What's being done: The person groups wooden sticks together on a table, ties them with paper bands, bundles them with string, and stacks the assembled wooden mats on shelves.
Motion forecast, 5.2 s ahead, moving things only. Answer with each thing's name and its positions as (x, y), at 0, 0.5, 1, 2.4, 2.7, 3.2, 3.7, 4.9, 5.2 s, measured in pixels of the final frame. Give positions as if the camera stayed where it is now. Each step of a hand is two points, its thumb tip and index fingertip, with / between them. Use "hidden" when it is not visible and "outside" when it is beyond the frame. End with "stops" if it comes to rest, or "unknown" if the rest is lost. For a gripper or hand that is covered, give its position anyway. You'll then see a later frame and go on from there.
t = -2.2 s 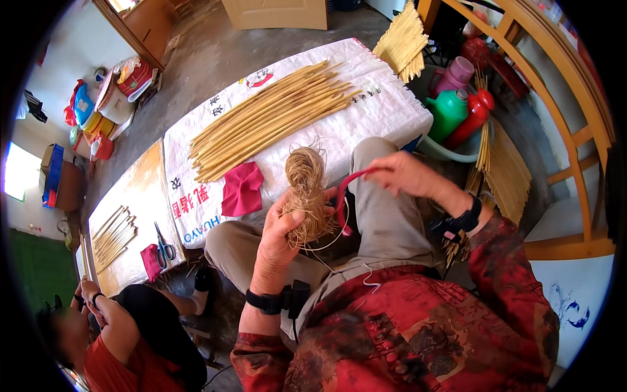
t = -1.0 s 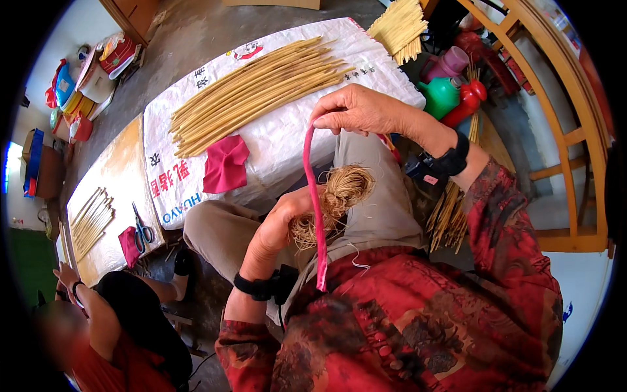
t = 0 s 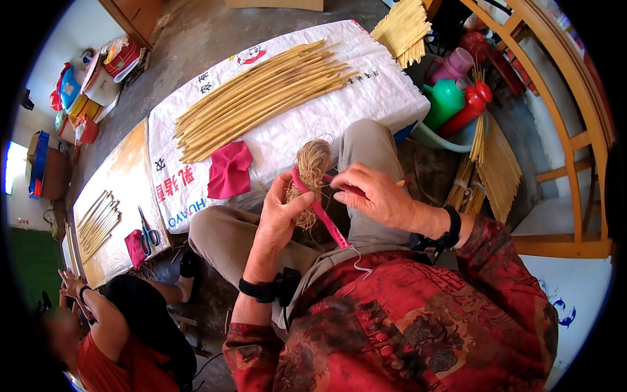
bundle of tan twine: (310, 178) (315, 177) (322, 179) (347, 203) (279, 175) (330, 189) (347, 203) (356, 209) (313, 179)
red fabric strip: (313, 201) (317, 191) (321, 187) (333, 202) (278, 180) (325, 201) (328, 211) (335, 213) (305, 194)
left hand: (314, 195)/(305, 173) (320, 190)/(303, 167) (327, 194)/(301, 159) (333, 226)/(329, 197) (274, 193)/(261, 172) (314, 208)/(311, 189) (329, 226)/(316, 202) (336, 232)/(327, 213) (308, 201)/(284, 185)
right hand: (340, 202)/(340, 185) (344, 214)/(343, 201) (339, 206)/(346, 200) (319, 126)/(331, 123) (341, 204)/(349, 200) (344, 159)/(354, 144) (310, 146)/(320, 141) (323, 149)/(331, 148) (318, 197)/(326, 198)

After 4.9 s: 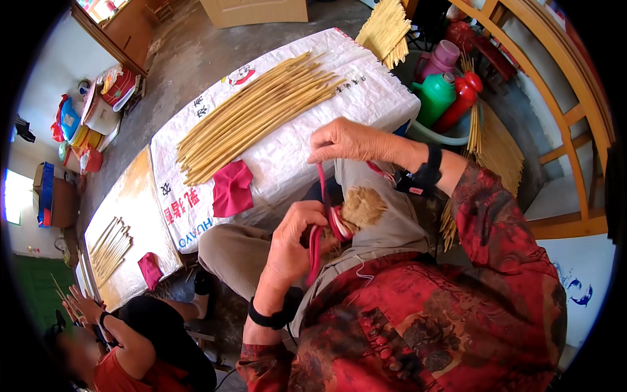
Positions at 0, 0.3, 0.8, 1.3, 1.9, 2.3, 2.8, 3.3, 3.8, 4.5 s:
bundle of tan twine: (351, 216) (305, 192) (326, 194) (376, 239) (380, 251) (372, 262) (405, 245) (383, 226) (352, 207) (351, 195)
red fabric strip: (331, 221) (301, 207) (323, 209) (369, 232) (393, 229) (375, 214) (393, 202) (399, 202) (371, 224) (352, 217)
left hand: (334, 240)/(322, 223) (303, 214)/(279, 201) (322, 211)/(311, 201) (365, 236)/(368, 231) (385, 221)/(387, 237) (375, 211)/(376, 227) (394, 226)/(394, 221) (359, 194)/(368, 193) (335, 174)/(343, 170) (324, 166)/(332, 164)
right hand: (313, 161)/(322, 159) (316, 208)/(325, 208) (346, 221)/(354, 217) (373, 187)/(375, 204) (412, 184)/(407, 180) (387, 217)/(380, 204) (392, 192)/(396, 187) (409, 142)/(399, 152) (396, 200)/(391, 199) (398, 245)/(404, 240)

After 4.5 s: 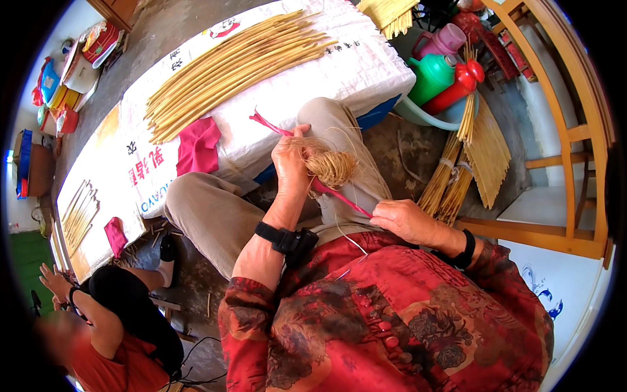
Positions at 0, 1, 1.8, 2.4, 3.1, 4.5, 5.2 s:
bundle of tan twine: (327, 165) (350, 219) (349, 253) (348, 253) (346, 248) (340, 248) (339, 249)
red fabric strip: (325, 189) (357, 158) (360, 208) (357, 204) (330, 201) (328, 213) (336, 232)
left hand: (300, 129)/(310, 128) (353, 174)/(363, 165) (351, 210)/(362, 201) (360, 206)/(363, 215) (338, 199)/(349, 207) (321, 202)/(332, 202) (275, 211)/(295, 233)
right hand: (373, 225)/(380, 220) (373, 169)/(369, 158) (369, 119)/(356, 103) (293, 153)/(278, 147) (361, 234)/(360, 228) (350, 200)/(347, 193) (380, 223)/(375, 219)

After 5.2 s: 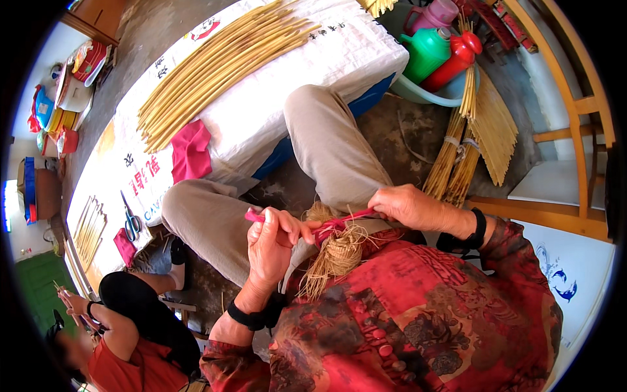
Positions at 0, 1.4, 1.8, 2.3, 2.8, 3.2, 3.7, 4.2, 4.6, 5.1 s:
bundle of tan twine: (337, 243) (340, 237) (339, 236) (360, 231) (366, 226) (369, 223) (354, 223) (360, 208) (354, 187) (357, 207)
red fabric strip: (333, 225) (340, 226) (340, 228) (347, 219) (338, 198) (335, 200) (324, 193) (335, 182) (348, 225) (342, 214)
left hand: (267, 210)/(289, 230) (284, 187)/(301, 210) (274, 198)/(290, 217) (327, 218)/(335, 195) (335, 201)/(346, 195) (341, 200)/(346, 204) (331, 187)/(340, 201) (333, 180)/(342, 177) (336, 186)/(339, 182) (331, 192)/(334, 181)
right hand: (381, 212)/(375, 209) (375, 197)/(362, 210) (396, 201)/(384, 216) (381, 162)/(366, 171) (325, 163)/(312, 162) (300, 178)/(292, 182) (345, 194)/(326, 176) (355, 183)/(359, 171) (375, 235)/(360, 226) (342, 189)/(345, 176)

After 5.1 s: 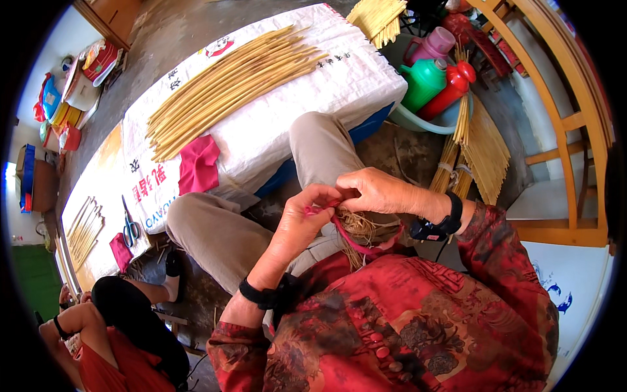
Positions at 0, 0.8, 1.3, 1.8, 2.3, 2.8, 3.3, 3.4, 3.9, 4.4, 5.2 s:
bundle of tan twine: (358, 225) (350, 229) (352, 230) (348, 226) (354, 225) (352, 211) (351, 207) (349, 199) (375, 210) (508, 121) hidden
red fabric strip: (343, 231) (338, 233) (340, 228) (342, 221) (350, 223) (352, 214) (350, 213) (348, 209) (383, 232) (496, 152) hidden
left hand: (334, 211)/(337, 200) (344, 214)/(346, 203) (341, 213)/(343, 202) (337, 215)/(339, 205) (341, 225)/(338, 215) (327, 236)/(322, 232) (322, 231)/(315, 232) (320, 226)/(314, 227) (357, 250)/(362, 233) (284, 181)/(289, 178) (227, 195)/(222, 199)
right hand: (344, 208)/(347, 197) (354, 213)/(346, 204) (352, 198)/(351, 193) (356, 216)/(353, 210) (365, 218)/(371, 211) (387, 204)/(397, 194) (387, 203)/(392, 195) (383, 195)/(387, 188) (366, 200)/(363, 168) (503, 123)/(517, 91) unknown

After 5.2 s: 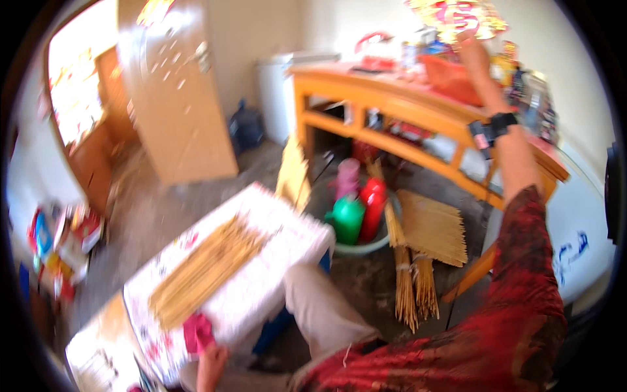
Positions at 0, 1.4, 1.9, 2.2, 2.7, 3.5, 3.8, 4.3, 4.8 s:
left hand: (227, 336)/(224, 340) (132, 293)/(139, 289) (157, 299)/(158, 298) (210, 311)/(200, 310) (160, 287)/(164, 287) (206, 261)/(208, 260) (220, 264)/(223, 263) (213, 251)/(217, 252) (195, 254)/(200, 254)
right hand: (475, 25)/(473, 30) (294, 320)/(288, 316) (256, 300)/(247, 296) (239, 264)/(233, 258) outside outside outside outside outside

